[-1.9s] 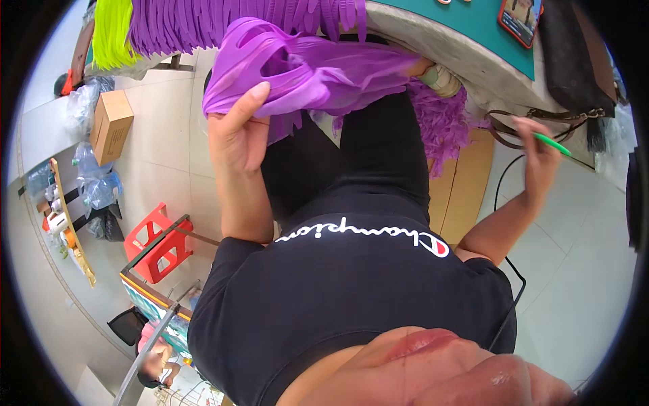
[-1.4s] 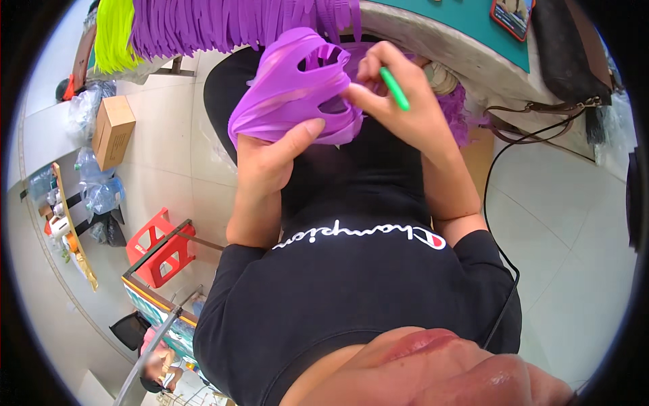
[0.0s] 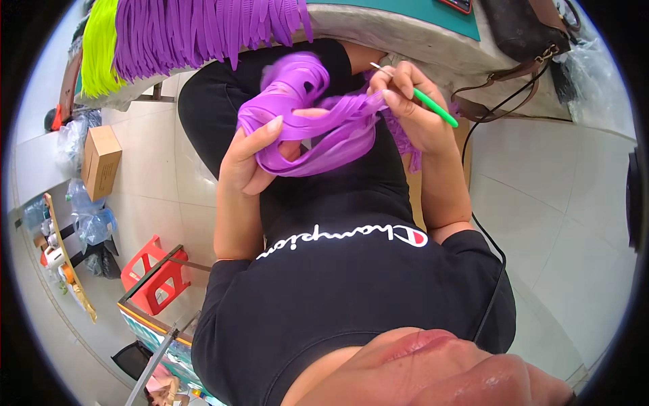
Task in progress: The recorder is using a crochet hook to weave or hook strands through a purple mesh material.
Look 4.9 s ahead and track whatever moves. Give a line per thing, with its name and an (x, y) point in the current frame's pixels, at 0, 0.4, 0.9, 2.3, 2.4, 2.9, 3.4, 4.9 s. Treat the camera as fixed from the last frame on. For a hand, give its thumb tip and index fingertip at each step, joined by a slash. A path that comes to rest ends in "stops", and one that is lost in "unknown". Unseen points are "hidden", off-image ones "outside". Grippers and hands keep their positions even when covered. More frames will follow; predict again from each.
purple slotted mesh sheet: (306, 118) (311, 121) (342, 131) (349, 171) (350, 168) (357, 158) (373, 163) (382, 145)
green-handled crochet hook: (424, 99) (424, 111) (429, 152) (418, 139) (441, 133) (463, 143) (437, 206) (493, 143)
left hand: (272, 123)/(296, 98) (257, 105)/(320, 84) (332, 138)/(341, 122) (339, 143)/(344, 136) (335, 144)/(343, 138) (351, 147)/(348, 127) (353, 157)/(369, 149) (297, 162)/(323, 120)
right hand: (387, 98)/(407, 95) (385, 91)/(408, 99) (403, 105)/(419, 120) (374, 126)/(400, 132) (406, 103)/(428, 115) (430, 119)/(446, 129) (380, 200)/(429, 190) (460, 112)/(490, 129)

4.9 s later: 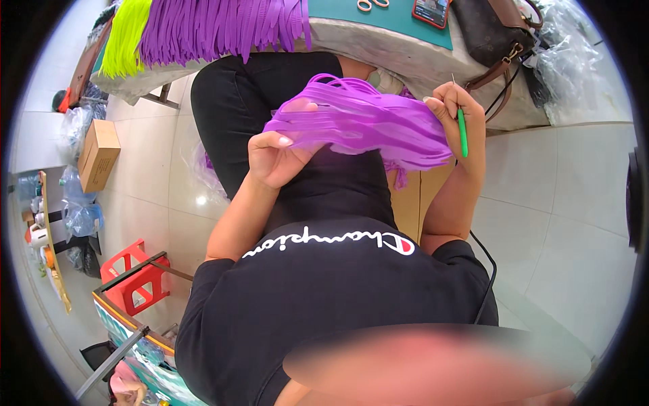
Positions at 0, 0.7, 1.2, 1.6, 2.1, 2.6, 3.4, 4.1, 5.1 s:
purple slotted mesh sheet: (360, 122) (319, 124) (325, 129) (349, 141) (353, 152) (349, 152) (341, 133) (310, 129) (315, 124)
green-handled crochet hook: (461, 124) (395, 134) (399, 129) (437, 134) (435, 135) (430, 134) (424, 124) (392, 116) (454, 121)
left hand: (286, 131)/(312, 99) (313, 114)/(325, 99) (316, 130)/(326, 111) (288, 106)/(316, 106) (306, 122)/(335, 127) (304, 128)/(331, 124) (300, 121)/(318, 106) (324, 129)/(324, 106) (312, 120)/(310, 96)
right hand: (429, 99)/(457, 112) (368, 115)/(359, 110) (374, 110)/(366, 111) (411, 106)/(401, 102) (410, 105)/(399, 104) (406, 106)/(395, 106) (407, 98)/(397, 88) (357, 117)/(354, 114) (426, 96)/(424, 95)

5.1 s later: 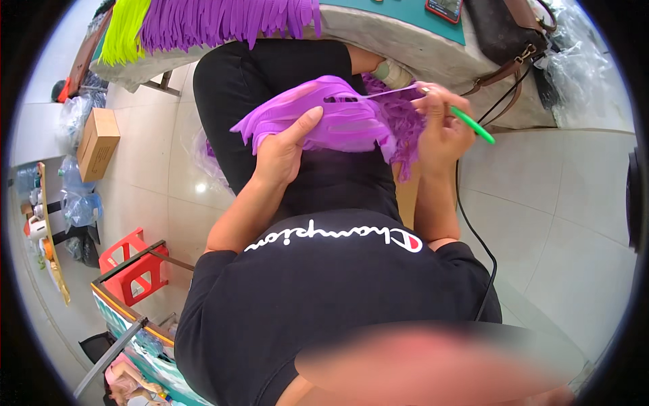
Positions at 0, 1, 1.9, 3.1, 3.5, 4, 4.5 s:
purple slotted mesh sheet: (322, 116) (311, 120) (311, 126) (313, 119) (315, 119) (329, 120) (320, 121)
green-handled crochet hook: (464, 119) (397, 123) (390, 128) (379, 124) (374, 132) (407, 128) (378, 146)
left hand: (320, 111)/(318, 87) (331, 114)/(315, 91) (326, 114)/(314, 94) (328, 117)/(313, 91) (333, 119)/(315, 94) (335, 122)/(329, 105) (330, 122)/(326, 109)
right hand: (437, 92)/(435, 91) (364, 115)/(362, 108) (355, 119)/(354, 112) (340, 111)/(366, 114) (341, 115)/(368, 121) (358, 110)/(386, 118) (341, 133)/(373, 132)

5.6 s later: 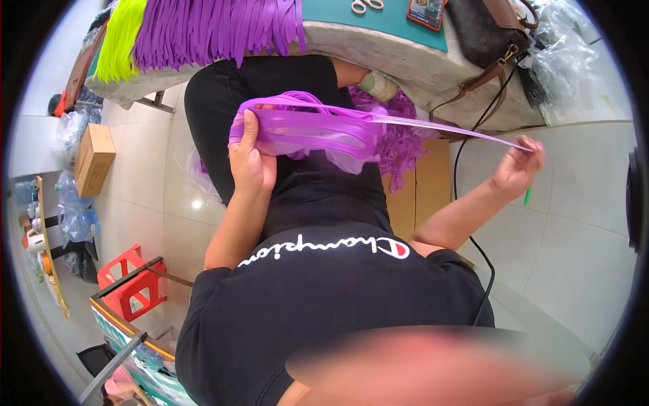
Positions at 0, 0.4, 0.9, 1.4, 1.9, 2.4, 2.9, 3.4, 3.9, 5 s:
purple slotted mesh sheet: (309, 128) (315, 125) (327, 151) (340, 156) (333, 149) (333, 149) (328, 149) (325, 150) (330, 151) (346, 134)
green-handled crochet hook: (528, 191) (474, 161) (400, 151) (410, 115) (405, 131) (390, 131) (385, 132) (366, 170) (429, 87) (449, 148)
left hand: (240, 113)/(255, 105) (252, 113)/(268, 99) (345, 165)/(336, 128) (339, 157)/(333, 133) (339, 156)/(317, 109) (345, 160)/(304, 106) (345, 163)/(305, 105) (346, 168)/(311, 111) (348, 169)/(303, 108) (267, 113)/(279, 110)
right hand: (540, 154)/(539, 154) (450, 136)/(462, 145) (339, 140)/(383, 141) (388, 89)/(391, 98) (374, 128)/(366, 129) (359, 142)/(360, 140) (353, 149)/(358, 146) (349, 157)/(349, 153) (421, 79)/(423, 77) (408, 125)/(431, 133)

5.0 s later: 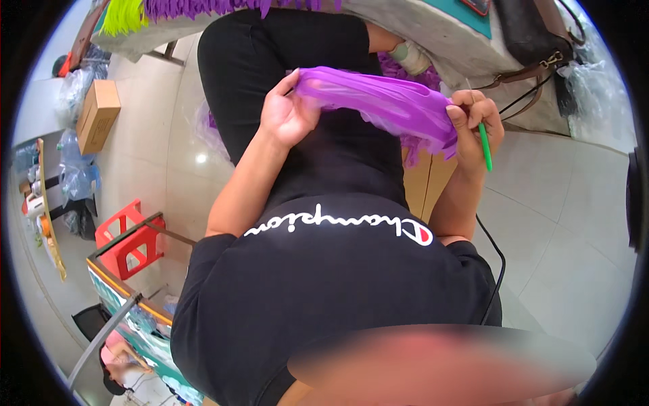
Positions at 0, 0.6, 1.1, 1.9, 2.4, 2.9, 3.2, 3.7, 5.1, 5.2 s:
purple slotted mesh sheet: (377, 104) (337, 98) (319, 97) (322, 95) (329, 83) (297, 70) (321, 76) (349, 98) (353, 120) (353, 121)
green-handled crochet hook: (484, 138) (430, 109) (413, 108) (402, 118) (428, 98) (385, 99) (400, 108) (398, 91) (410, 97) (408, 98)
left hand: (290, 71)/(304, 69) (349, 107)/(351, 94) (341, 105)/(345, 90) (340, 104)/(343, 90) (334, 98)/(322, 64) (331, 121)/(300, 53) (329, 106)/(314, 54) (363, 130)/(350, 106) (350, 120)/(348, 90) (349, 121)/(346, 89)
right hand: (445, 105)/(467, 119) (400, 98)/(390, 97) (379, 100)/(377, 96) (369, 102)/(371, 98) (400, 91)/(391, 91) (366, 117)/(366, 117) (374, 139)/(372, 131) (385, 91)/(374, 97) (376, 101)/(372, 97) (378, 100)/(372, 97)

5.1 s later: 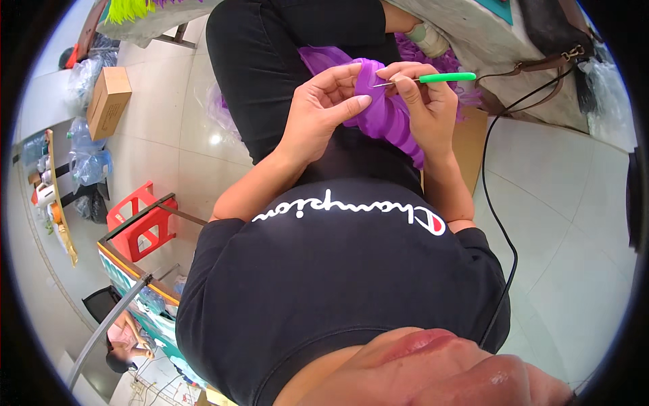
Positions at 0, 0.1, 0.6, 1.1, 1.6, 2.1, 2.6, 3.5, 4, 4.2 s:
purple slotted mesh sheet: (373, 99) (373, 100) (373, 100) (387, 99) (286, 87) (279, 83) (286, 68) (310, 81) (306, 76) (301, 74)
green-handled crochet hook: (434, 78) (431, 78) (426, 101) (564, 24) hidden (502, 10) (527, 47) outside outside (388, 64)
pink-handled scissors: hidden hidden hidden hidden hidden hidden hidden outside (414, 3) (377, 78)
left hand: (370, 99)/(368, 68) (368, 100)/(366, 67) (368, 101)/(367, 69) (362, 143)/(376, 122) (180, 78)/(198, 61) (278, 52)/(276, 6) (312, 42)/(315, 44) (321, 69)/(331, 61) (316, 59)/(316, 57) (315, 64)/(314, 61)
right hand: (397, 80)/(393, 76) (400, 79)/(394, 76) (389, 90)/(389, 83) outside unknown

